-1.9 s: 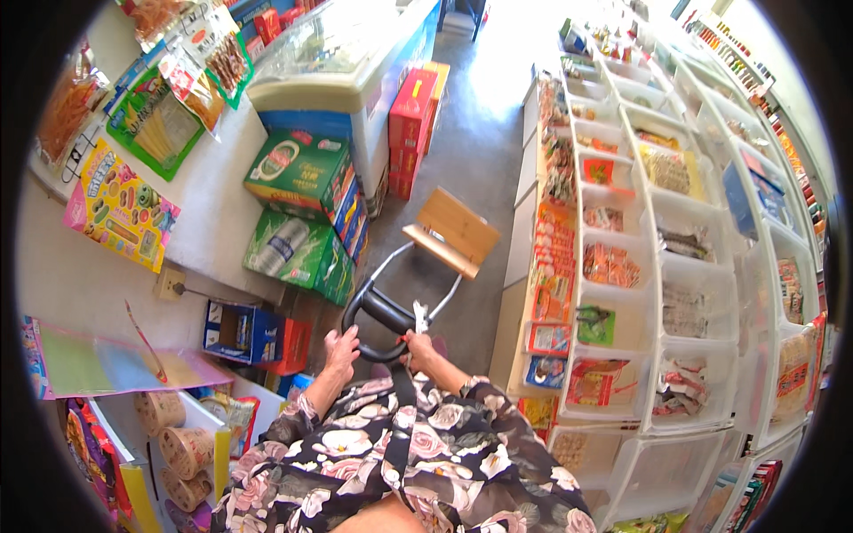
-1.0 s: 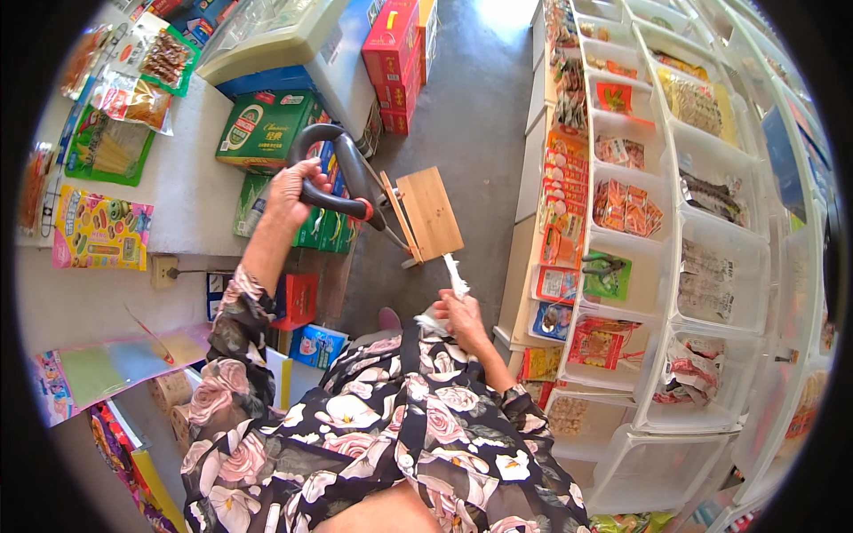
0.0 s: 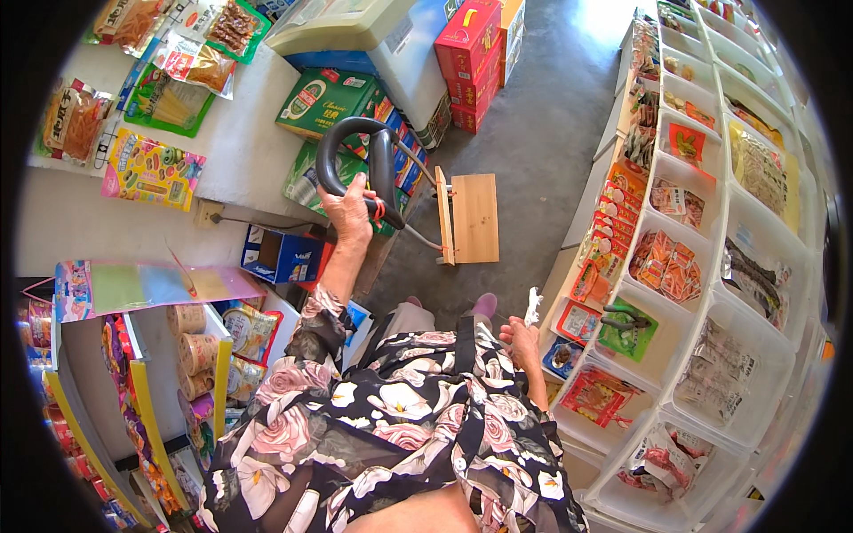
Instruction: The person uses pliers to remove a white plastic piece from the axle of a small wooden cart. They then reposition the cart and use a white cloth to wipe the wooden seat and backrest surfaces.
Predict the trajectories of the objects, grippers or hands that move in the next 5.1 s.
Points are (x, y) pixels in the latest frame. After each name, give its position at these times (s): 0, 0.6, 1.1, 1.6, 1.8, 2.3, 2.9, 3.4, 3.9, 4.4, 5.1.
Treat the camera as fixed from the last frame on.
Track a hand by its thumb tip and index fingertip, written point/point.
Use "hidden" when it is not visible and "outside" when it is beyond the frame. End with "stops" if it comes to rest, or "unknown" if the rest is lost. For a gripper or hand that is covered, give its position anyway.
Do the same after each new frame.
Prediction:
white cloth bundle: (533, 308) (520, 315) (496, 318) (490, 307) (489, 301) (475, 288) (463, 296) (469, 286) (479, 269) (462, 313) (411, 361)
left hand: (362, 175)/(339, 171) (389, 120)/(392, 99) (377, 105)/(375, 94) (326, 116)/(311, 99) (316, 171)/(313, 159) (352, 308)/(354, 308) (358, 278)/(362, 272) (357, 274)/(355, 277) (368, 258)/(365, 265) (382, 285)/(382, 286) (405, 361)/(403, 362)
right hand: (515, 322)/(511, 320) (500, 326)/(497, 324) (476, 332)/(480, 329) (473, 322)/(478, 320) (471, 316)/(476, 315) (462, 307)/(465, 305) (451, 312)/(453, 312) (455, 303)/(456, 306) (470, 288)/(467, 295) (445, 327)/(444, 328) (412, 378)/(415, 381)

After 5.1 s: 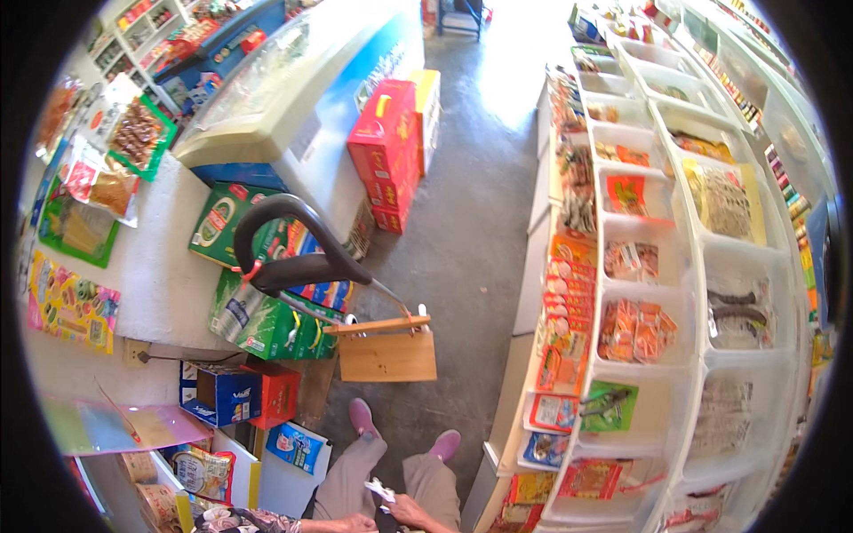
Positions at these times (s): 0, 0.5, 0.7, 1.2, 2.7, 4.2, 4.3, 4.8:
white cloth bundle: (381, 492) (430, 397) (455, 371) (453, 340) (445, 335) (435, 329) stops
left hand: (374, 495)/(372, 495) (382, 407)/(383, 405) (389, 381)/(391, 378) (389, 344)/(390, 334) (396, 336)/(393, 326) stops
right hand: (387, 508)/(391, 510) (424, 412)/(422, 415) (441, 379)/(438, 380) (443, 347)/(441, 351) (439, 339)/(443, 338) (424, 334)/(427, 339) stops

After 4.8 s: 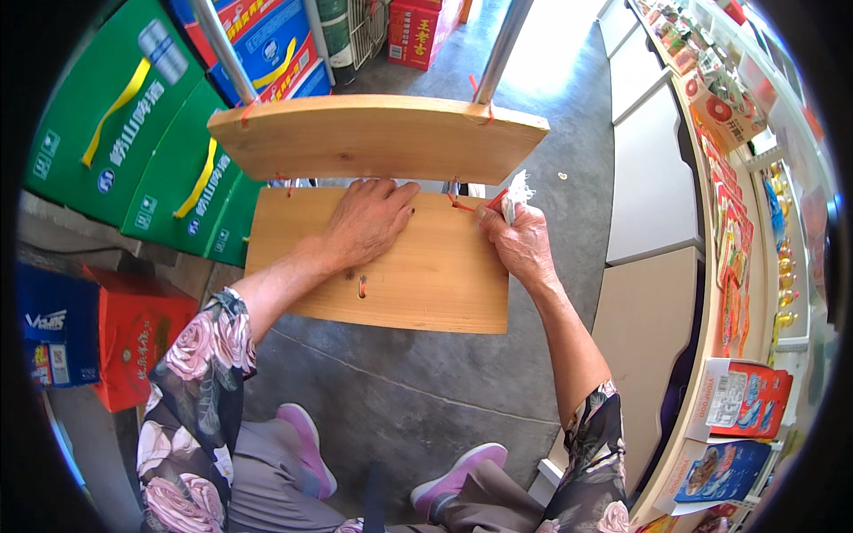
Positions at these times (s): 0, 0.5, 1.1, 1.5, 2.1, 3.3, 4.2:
white cloth bundle: (516, 197) (513, 198) (490, 177) (622, 116) (621, 204) (505, 202) (526, 220)
red plastic string: (477, 207) (476, 207) (461, 190) (529, 90) (568, 240) hidden hidden
left hand: (402, 211)/(411, 189) (422, 218)/(439, 196) (429, 215)/(443, 196) (430, 214)/(444, 199) (407, 224)/(418, 203) unknown
right hand: (486, 210)/(485, 219) (481, 210)/(485, 221) (465, 193)/(468, 197) (574, 99)/(566, 116) (583, 211)/(583, 220) (487, 220)/(483, 224) (533, 242)/(528, 261)

